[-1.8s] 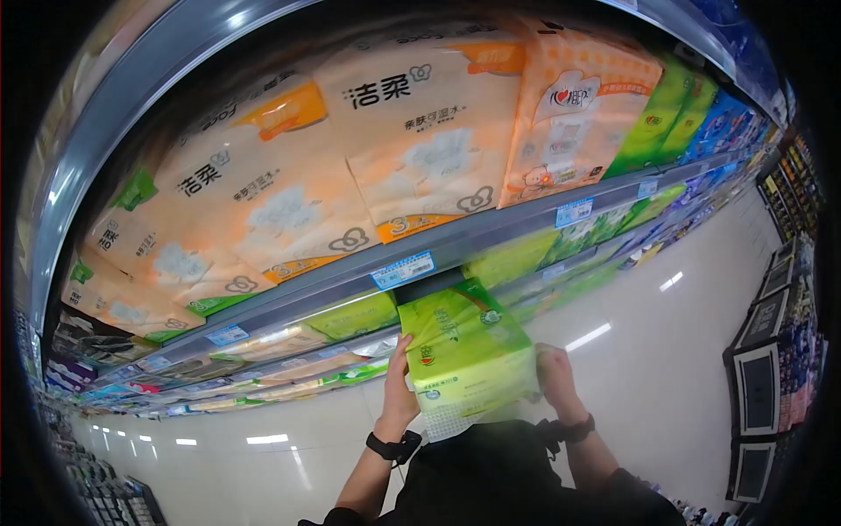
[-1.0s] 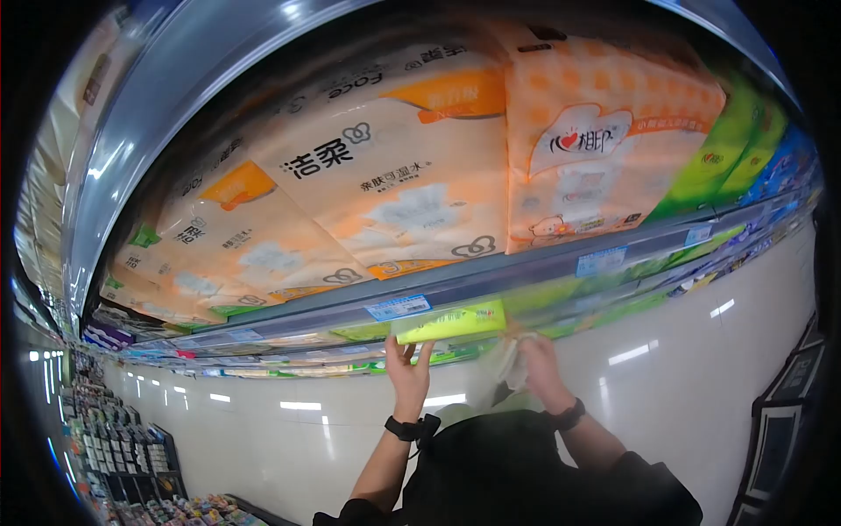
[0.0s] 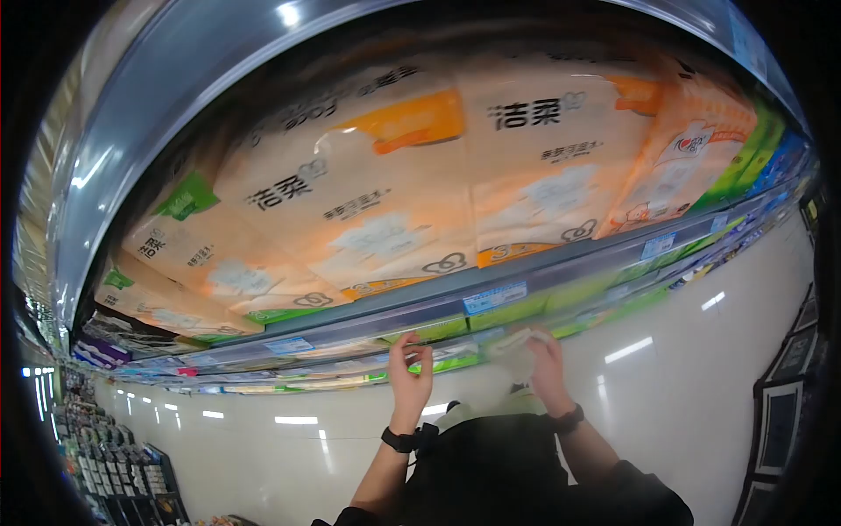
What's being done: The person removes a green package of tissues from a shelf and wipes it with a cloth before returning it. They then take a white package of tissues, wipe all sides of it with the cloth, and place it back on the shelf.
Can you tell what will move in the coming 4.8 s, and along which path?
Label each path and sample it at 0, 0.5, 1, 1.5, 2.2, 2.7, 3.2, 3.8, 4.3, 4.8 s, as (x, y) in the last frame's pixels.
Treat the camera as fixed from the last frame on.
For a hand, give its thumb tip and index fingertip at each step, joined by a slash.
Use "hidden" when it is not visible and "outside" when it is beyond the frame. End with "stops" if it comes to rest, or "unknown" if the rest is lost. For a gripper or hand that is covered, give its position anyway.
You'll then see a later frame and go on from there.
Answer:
green tissue pack: (430, 329) (415, 334) (422, 345) (421, 357) (478, 430) (445, 431) (412, 428) (409, 424) (405, 420) (401, 424)
white wiping cloth: (514, 346) (457, 370) (454, 378) (453, 393) (539, 456) (577, 458) (468, 478) (413, 516) (412, 512) (428, 489)
left hand: (430, 351)/(413, 334) (395, 344)/(377, 340) (396, 390)/(376, 364) (395, 394)/(384, 372) (445, 449)/(439, 421) (423, 460)/(438, 437) (366, 448)/(403, 424) unknown
right hand: (532, 343)/(522, 333) (472, 361)/(461, 349) (462, 376)/(456, 367) (458, 395)/(456, 384) (548, 443)/(541, 432) (583, 471)/(589, 452) (481, 499)/(459, 495) outside (442, 525)/outside (451, 512)/(419, 510)

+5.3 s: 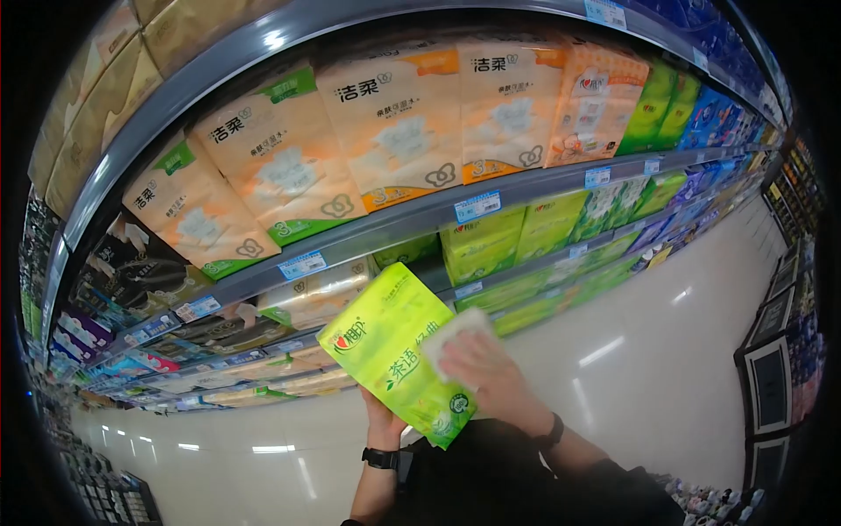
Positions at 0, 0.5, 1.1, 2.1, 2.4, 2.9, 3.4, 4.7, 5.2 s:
green tissue pack: (405, 352) (411, 354) (423, 348) (427, 363) (429, 363) (431, 366) (400, 354) (420, 364) (437, 352)
white wiping cloth: (455, 342) (466, 328) (412, 391) (469, 304) (423, 340) (457, 297) (461, 323) (497, 331) (510, 316)
left hand: (359, 377)/(395, 350) (365, 378)/(401, 352) (377, 384)/(405, 359) (384, 393)/(411, 366) (394, 382)/(412, 365) (400, 385)/(415, 368) (352, 378)/(383, 351) (387, 402)/(403, 371) (398, 409)/(410, 370)
right hand: (479, 378)/(445, 361) (472, 364)/(453, 343) (442, 409)/(406, 404) (475, 353)/(441, 336) (452, 372)/(412, 368) (467, 342)/(431, 319) (480, 358)/(446, 338) (501, 335)/(489, 321) (515, 328)/(495, 315)

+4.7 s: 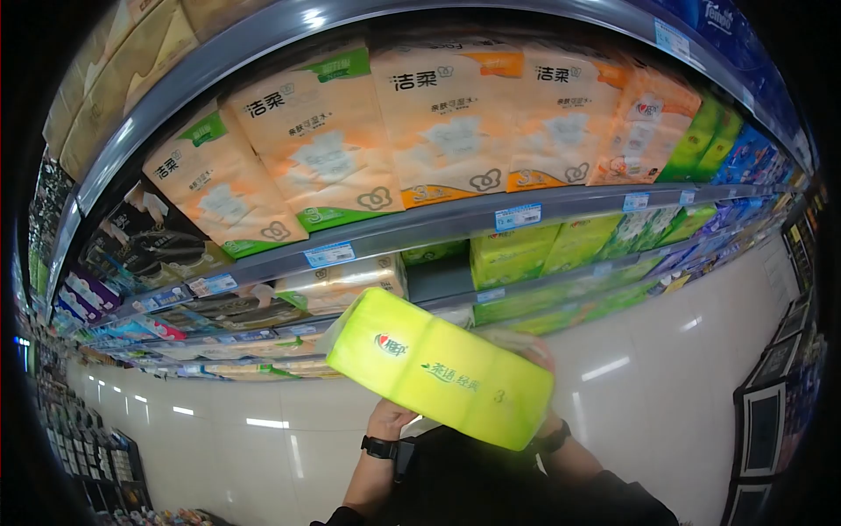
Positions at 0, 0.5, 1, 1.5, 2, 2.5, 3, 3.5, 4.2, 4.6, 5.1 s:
green tissue pack: (439, 370) (459, 360) (441, 351) (439, 354) (440, 356) (443, 354) (441, 357) (424, 351) (425, 361) (430, 368) (430, 380)
white wiping cloth: (523, 347) (538, 334) (507, 387) (514, 331) (502, 338) (489, 356) (470, 367) (495, 336) (509, 353) (486, 354) (479, 355)
left hand: (399, 403)/(418, 372) (410, 412)/(426, 373) (399, 397)/(413, 361) (396, 401)/(407, 365) (404, 401)/(409, 364) (407, 403)/(409, 363) (412, 405)/(407, 364) (403, 401)/(394, 362) (404, 411)/(394, 369) (415, 417)/(406, 375) (432, 424)/(425, 381)
right hand: (527, 353)/(516, 336) (541, 347)/(523, 331) (538, 417)/(511, 420) (534, 366)/(508, 348) (534, 376)/(494, 360) (521, 387)/(484, 384) (503, 403)/(470, 408) (514, 368)/(501, 337) (517, 381)/(501, 356) (506, 392)/(482, 369) (498, 399)/(478, 377)

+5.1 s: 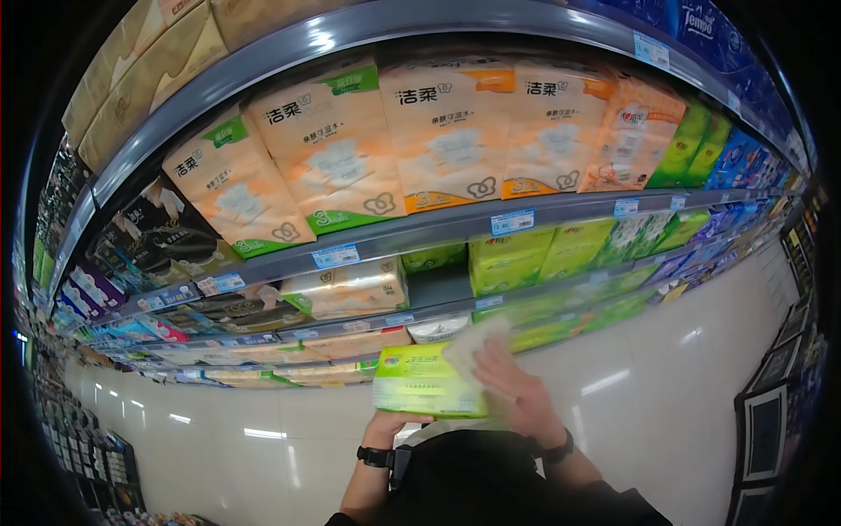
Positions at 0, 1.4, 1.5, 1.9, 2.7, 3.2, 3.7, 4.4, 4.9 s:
green tissue pack: (430, 379) (421, 369) (425, 373) (426, 360) (443, 359) (422, 372) (409, 365) (414, 359) (409, 365)
white wiping cloth: (476, 347) (481, 351) (496, 342) (462, 380) (531, 325) (517, 348) (495, 361) (445, 409) (471, 374)
left hand: (431, 421)/(424, 379) (405, 416)/(392, 375) (404, 415)/(393, 375) (403, 407)/(393, 368) (377, 416)/(394, 377) (406, 400)/(402, 381) (359, 398)/(396, 367) (362, 394)/(398, 362) (367, 395)/(401, 366)
right hand: (494, 390)/(475, 367) (494, 386)/(474, 364) (500, 372)/(488, 344) (484, 410)/(452, 399) (545, 364)/(535, 341) (538, 364)/(531, 344) (514, 395)/(484, 373) (481, 430)/(444, 425) (488, 411)/(454, 398)

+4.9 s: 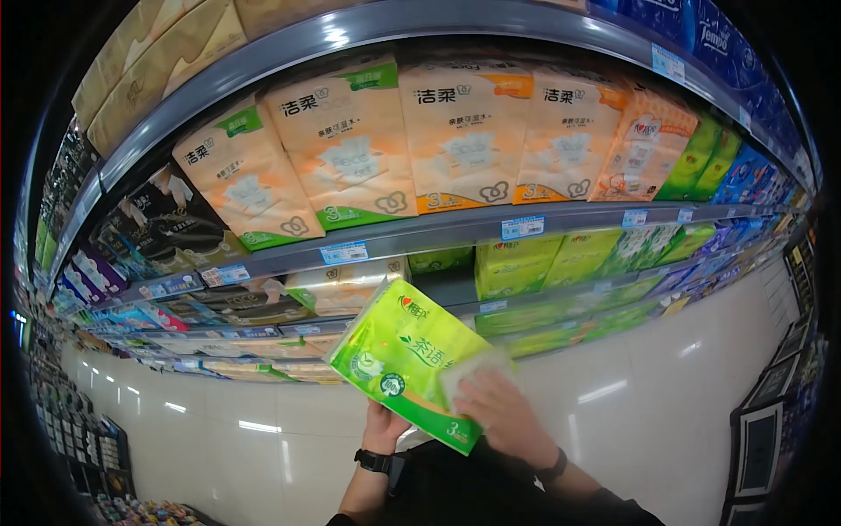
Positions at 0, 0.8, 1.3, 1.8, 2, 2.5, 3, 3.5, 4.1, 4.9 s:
green tissue pack: (413, 366) (418, 361) (418, 361) (421, 358) (422, 357) (426, 359) (427, 354) (442, 369) (434, 372) (440, 382)
white wiping cloth: (474, 377) (479, 369) (491, 362) (501, 348) (466, 381) (460, 381) (435, 402) (425, 396) (418, 402) (483, 330)
left hand: (369, 394)/(404, 366) (373, 391)/(404, 361) (371, 388)/(406, 362) (375, 385)/(406, 359) (373, 384)/(409, 357) (376, 388)/(408, 363) (378, 387)/(404, 364) (415, 402)/(421, 374) (410, 412)/(418, 383) (416, 418)/(423, 381)
right hand: (489, 415)/(457, 400) (494, 409)/(459, 395) (507, 396)/(476, 377) (509, 390)/(479, 371) (489, 418)/(452, 408) (487, 409)/(450, 393) (463, 429)/(434, 422) (444, 438)/(417, 429) (447, 431)/(412, 428) (484, 372)/(465, 348)

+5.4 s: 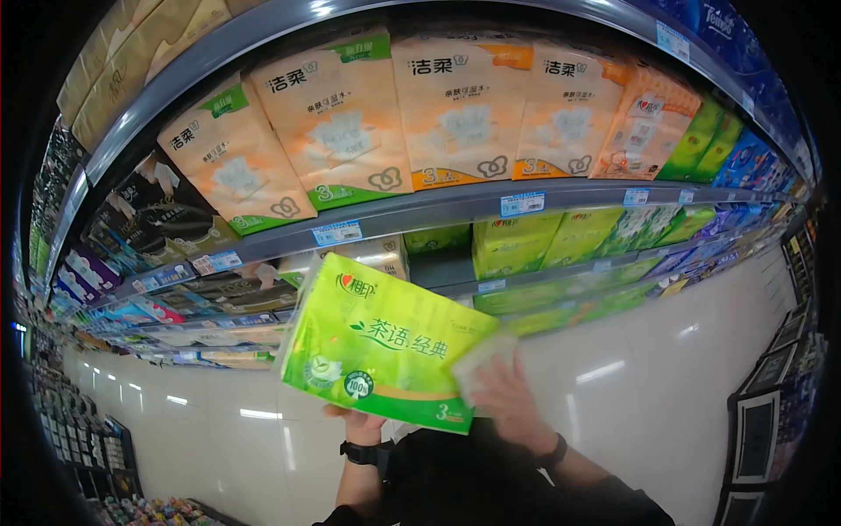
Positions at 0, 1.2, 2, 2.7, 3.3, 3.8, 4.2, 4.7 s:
green tissue pack: (385, 347) (457, 356) (461, 347) (511, 347) (520, 363) (516, 366) (500, 370) (514, 364)
white wiping cloth: (484, 367) (528, 330) (536, 334) (599, 308) (569, 330) (570, 339) (551, 355) (547, 350)
left hand: (333, 401)/(359, 366) (401, 406)/(419, 376) (461, 398)/(452, 360) (507, 392)/(482, 347) (517, 396)/(480, 344) (502, 392)/(470, 352) (495, 386)/(476, 350) (511, 388)/(485, 346)
right hand: (493, 399)/(470, 387) (555, 353)/(548, 333) (545, 365)/(536, 343) (606, 335)/(603, 316) (573, 352)/(568, 331) (584, 343)/(578, 325) (568, 374)/(556, 362) (565, 377)/(549, 364)

